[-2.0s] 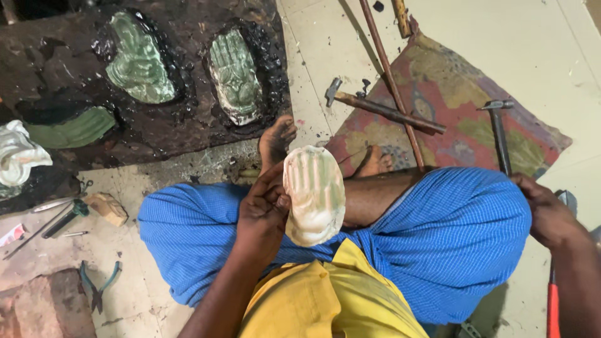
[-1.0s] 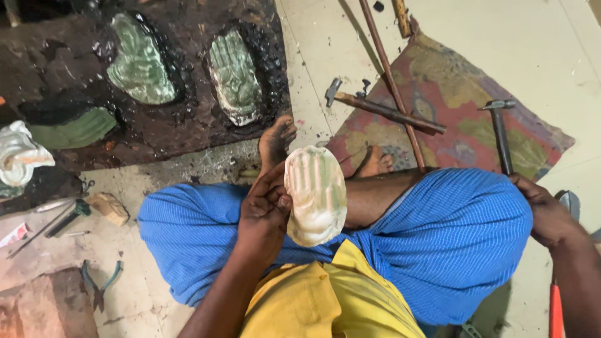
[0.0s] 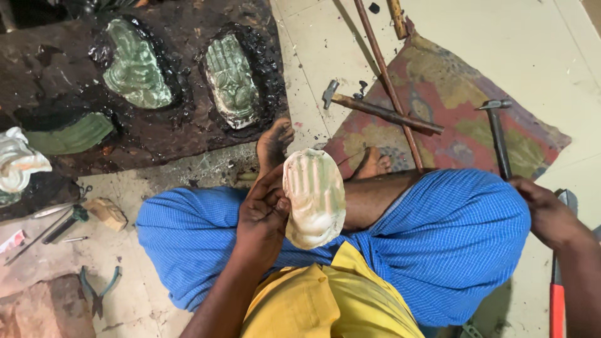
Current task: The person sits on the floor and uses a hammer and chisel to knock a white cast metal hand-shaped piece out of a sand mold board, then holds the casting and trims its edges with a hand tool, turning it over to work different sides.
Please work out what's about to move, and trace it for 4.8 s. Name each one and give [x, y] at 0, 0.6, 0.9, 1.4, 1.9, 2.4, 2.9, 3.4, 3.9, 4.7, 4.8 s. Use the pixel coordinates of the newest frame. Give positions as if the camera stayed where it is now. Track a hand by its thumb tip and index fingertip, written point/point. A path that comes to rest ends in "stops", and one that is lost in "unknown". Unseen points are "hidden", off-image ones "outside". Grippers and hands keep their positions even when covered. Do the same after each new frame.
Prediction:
white hand-shaped metal piece: [314, 198] [312, 197] [310, 200] [296, 199] [271, 201] [275, 200] [284, 201] [293, 202] [299, 207] [294, 203] [294, 203]
left hand: [291, 201]/[284, 168] [288, 201]/[282, 170] [285, 204]/[280, 172] [270, 204]/[267, 174] [246, 207]/[241, 179] [243, 211]/[237, 180] [250, 223]/[248, 189] [256, 227]/[256, 199] [260, 234]/[264, 212] [256, 218]/[259, 201] [255, 217]/[258, 200]
right hand: [502, 208]/[495, 198] [511, 204]/[500, 197] [506, 198]/[500, 187] [545, 219]/[533, 204] [361, 205]/[363, 194] [314, 217]/[311, 211] [322, 211]/[317, 203] [328, 210]/[322, 199] [329, 206]/[325, 196] [331, 207]/[330, 196] [331, 207]/[330, 197]

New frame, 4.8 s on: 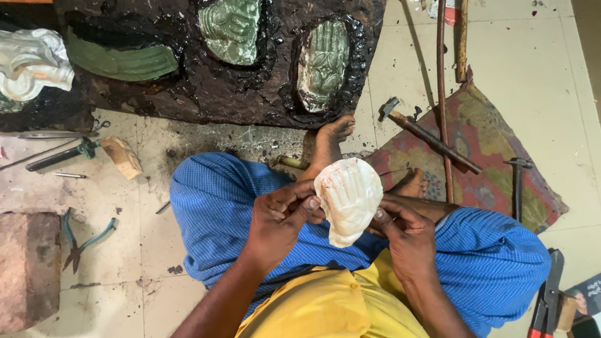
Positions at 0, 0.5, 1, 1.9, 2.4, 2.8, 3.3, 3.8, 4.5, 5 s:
white hand-shaped metal piece: [348, 199] [349, 207] [351, 206] [338, 202] [333, 199] [342, 174] [322, 61] [328, 64] stops
left hand: [315, 202]/[321, 187] [324, 211]/[332, 199] [328, 210]/[336, 198] [313, 201]/[314, 178] [310, 198]/[310, 173] [334, 193]/[328, 156] [237, 166]/[226, 139] [231, 161]/[225, 135] [229, 162]/[224, 140] [308, 99]/[289, 64]
right hand: [377, 213]/[376, 203] [368, 218]/[364, 209] [369, 218]/[364, 209] [371, 220]/[369, 211] [361, 223]/[365, 198] [326, 223]/[367, 154] [313, 104]/[358, 45] [333, 102]/[336, 57] [354, 145]/[368, 116] [363, 177]/[365, 164]

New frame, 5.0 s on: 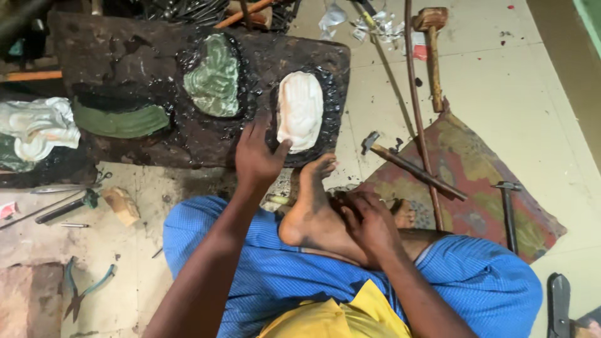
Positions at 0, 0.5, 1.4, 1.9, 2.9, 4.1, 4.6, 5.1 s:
small hammer with brown wooden handle: [413, 169] [413, 169] [410, 170] [365, 130] [372, 197] [351, 212] [346, 212] [365, 214]
left hand: [289, 141]/[269, 113] [303, 131]/[260, 85] [322, 123]/[278, 85] [324, 132]/[281, 85] [312, 154]/[302, 153] [306, 159]/[304, 164] [309, 157]/[306, 162] [267, 151]/[259, 151]
right hand: [348, 211]/[349, 198] [345, 209]/[346, 197] [400, 172]/[407, 159] [368, 144]/[374, 118] [360, 178]/[358, 170] [336, 190]/[344, 181] [336, 191]/[343, 182] [477, 250]/[488, 237]

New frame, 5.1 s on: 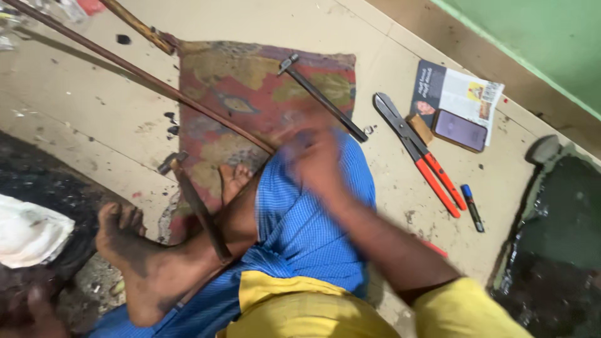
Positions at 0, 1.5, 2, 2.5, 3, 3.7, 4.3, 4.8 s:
white hand-shaped metal piece: [28, 232] [28, 232] [28, 232] [28, 232] [28, 232] [28, 232] [28, 232] outside
small hammer with brown wooden handle: [197, 207] [197, 207] [197, 207] [197, 207] [197, 207] [208, 192] [204, 194] [203, 195]
left hand: [60, 246]/[55, 255] [111, 237]/[111, 243] [110, 244]/[109, 249] [107, 252]/[107, 256] [88, 287]/[81, 292] [19, 256]/outside [21, 236]/[2, 236] [32, 231]/[23, 226]
right hand: [299, 142]/[297, 124] [449, 150]/[456, 122] [449, 151]/[460, 115] [454, 150]/[460, 120] [300, 140]/[291, 119] [172, 172]/[167, 154] [173, 176]/[167, 159] [172, 178]/[162, 160]

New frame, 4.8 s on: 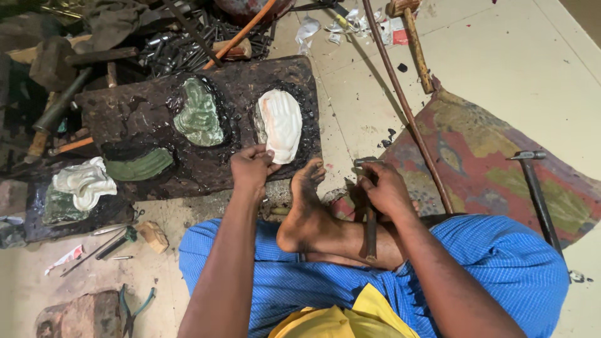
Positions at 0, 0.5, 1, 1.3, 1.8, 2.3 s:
white hand-shaped metal piece: [279, 126] [348, 149] [345, 148] [349, 148] [352, 156] [339, 153]
left hand: [274, 150]/[271, 144] [340, 187]/[341, 174] [332, 182]/[333, 172] [328, 179]/[330, 171] [333, 188]/[334, 180] [322, 181]/[324, 174]
right hand: [360, 179]/[364, 163] [357, 172]/[365, 141] [364, 168]/[366, 144] [373, 161]/[370, 150] [375, 162]/[371, 154] [370, 165]/[368, 157]

